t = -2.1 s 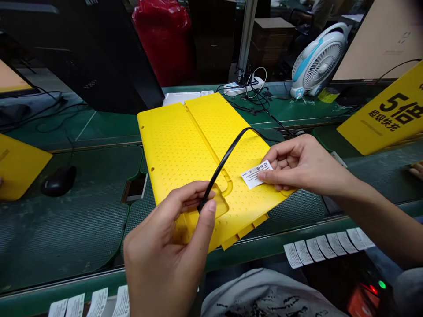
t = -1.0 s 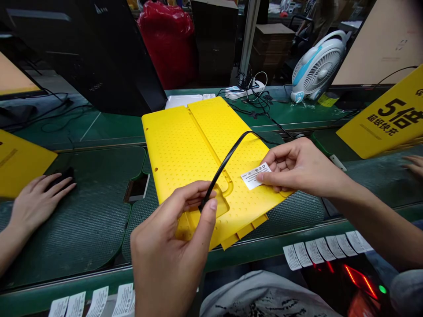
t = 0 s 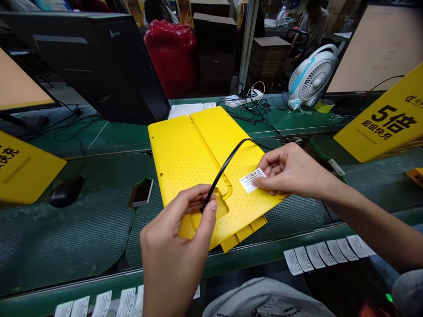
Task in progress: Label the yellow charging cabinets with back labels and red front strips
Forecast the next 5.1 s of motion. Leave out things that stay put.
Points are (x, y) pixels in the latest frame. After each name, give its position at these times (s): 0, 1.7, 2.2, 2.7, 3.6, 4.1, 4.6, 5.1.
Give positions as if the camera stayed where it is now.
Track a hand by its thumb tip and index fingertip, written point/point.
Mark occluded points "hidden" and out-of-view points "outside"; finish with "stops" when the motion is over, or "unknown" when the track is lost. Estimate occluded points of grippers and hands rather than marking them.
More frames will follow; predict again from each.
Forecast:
yellow charging cabinet: (213, 174) hidden (266, 179) (263, 176) stops
white backing sheet: (186, 110) (186, 110) (186, 110) (167, 110) hidden hidden hidden hidden
red sticker strip: hidden hidden (166, 144) (177, 132) (296, 169) (342, 227) (416, 280) hidden

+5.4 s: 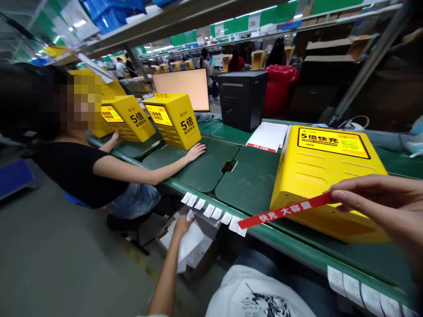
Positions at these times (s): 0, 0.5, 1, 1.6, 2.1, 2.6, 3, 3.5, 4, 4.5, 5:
white backing sheet: (192, 236) (197, 227) (197, 227) hidden hidden hidden hidden hidden hidden hidden hidden
red sticker strip: (275, 202) (295, 180) (324, 165) (333, 146) (333, 146) (334, 147) (334, 146) (332, 147) (332, 148) (330, 148) (327, 148)
left hand: (193, 216)/(192, 216) (226, 187)/(230, 186) (275, 165)/(273, 171) (298, 142)/(295, 146) (299, 142)/(296, 147) (300, 142)/(295, 146) (299, 141)/(295, 145) (298, 142)/(295, 146) (297, 143)/(295, 147) (298, 143)/(295, 146) (285, 138)/(287, 144)

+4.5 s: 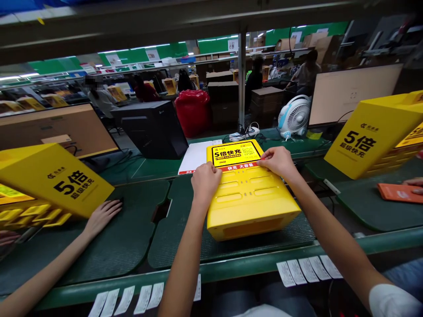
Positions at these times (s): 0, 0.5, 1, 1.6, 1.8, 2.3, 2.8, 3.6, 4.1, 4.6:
red sticker strip: (239, 166) (237, 167) (236, 166) (237, 166) (239, 148) (237, 150) (238, 155) (239, 165) stops
left hand: (215, 171)/(214, 174) (204, 169)/(209, 173) (207, 165)/(213, 163) (218, 165)/(215, 163) (230, 159)/(231, 153) (216, 163)/(210, 160) (212, 162)/(209, 161) (211, 169)/(210, 162) stops
right hand: (257, 163)/(262, 161) (257, 163)/(261, 161) (255, 160)/(256, 158) (257, 158)/(258, 156) (259, 135)/(260, 134) (264, 133)/(268, 128) (263, 142)/(267, 141) (258, 161)/(262, 160) stops

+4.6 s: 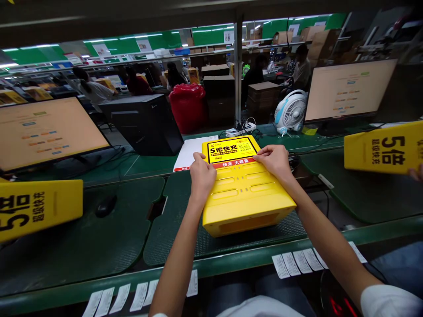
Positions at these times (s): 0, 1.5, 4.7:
yellow charging cabinet: (243, 184) (233, 170) hidden
left hand: (206, 165)/(206, 158) (197, 162)/(206, 163) (205, 306)/(209, 263)
right hand: (254, 157)/(257, 156) (265, 174)/(257, 152) (246, 122)/(220, 123)

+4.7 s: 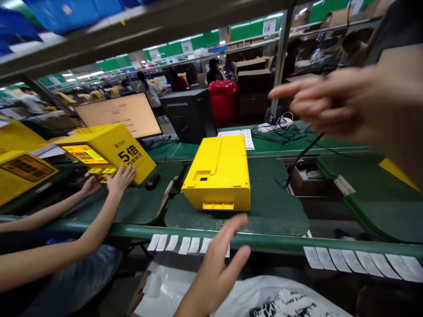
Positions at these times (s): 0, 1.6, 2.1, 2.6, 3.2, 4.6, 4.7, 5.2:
yellow charging cabinet: (219, 172) (240, 171) (238, 170) (243, 170) (241, 166) stops
small white label: hidden hidden (405, 260) (334, 224) (245, 179) (260, 172) stops
left hand: (247, 251)/(247, 225) (225, 170)/(220, 160) (225, 165)/(221, 160) (221, 170)/(217, 163) (244, 180)/(246, 183) (227, 182)/(216, 166) stops
right hand: (303, 99)/(278, 100) (245, 173)/(242, 168) (415, 262)/(411, 272) unknown

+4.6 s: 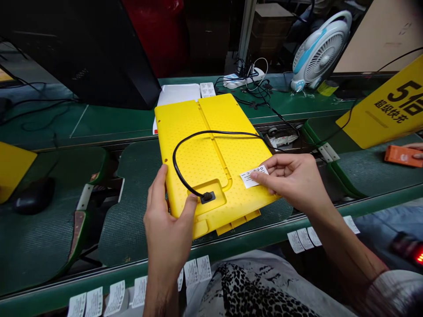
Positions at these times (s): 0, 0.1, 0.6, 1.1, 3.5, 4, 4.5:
yellow charging cabinet: (215, 163) (215, 163) (215, 163) (215, 163) (245, 178) (245, 172) (245, 172)
white sheet with red strip: (178, 94) (178, 94) (178, 94) (178, 94) (178, 94) (173, 112) (172, 123)
right hand: (249, 179)/(258, 176) (248, 179)/(259, 176) (248, 181)/(258, 177) (249, 179)/(258, 177) (284, 127)/(271, 142) (277, 144)/(270, 144) (301, 122)/(291, 119)

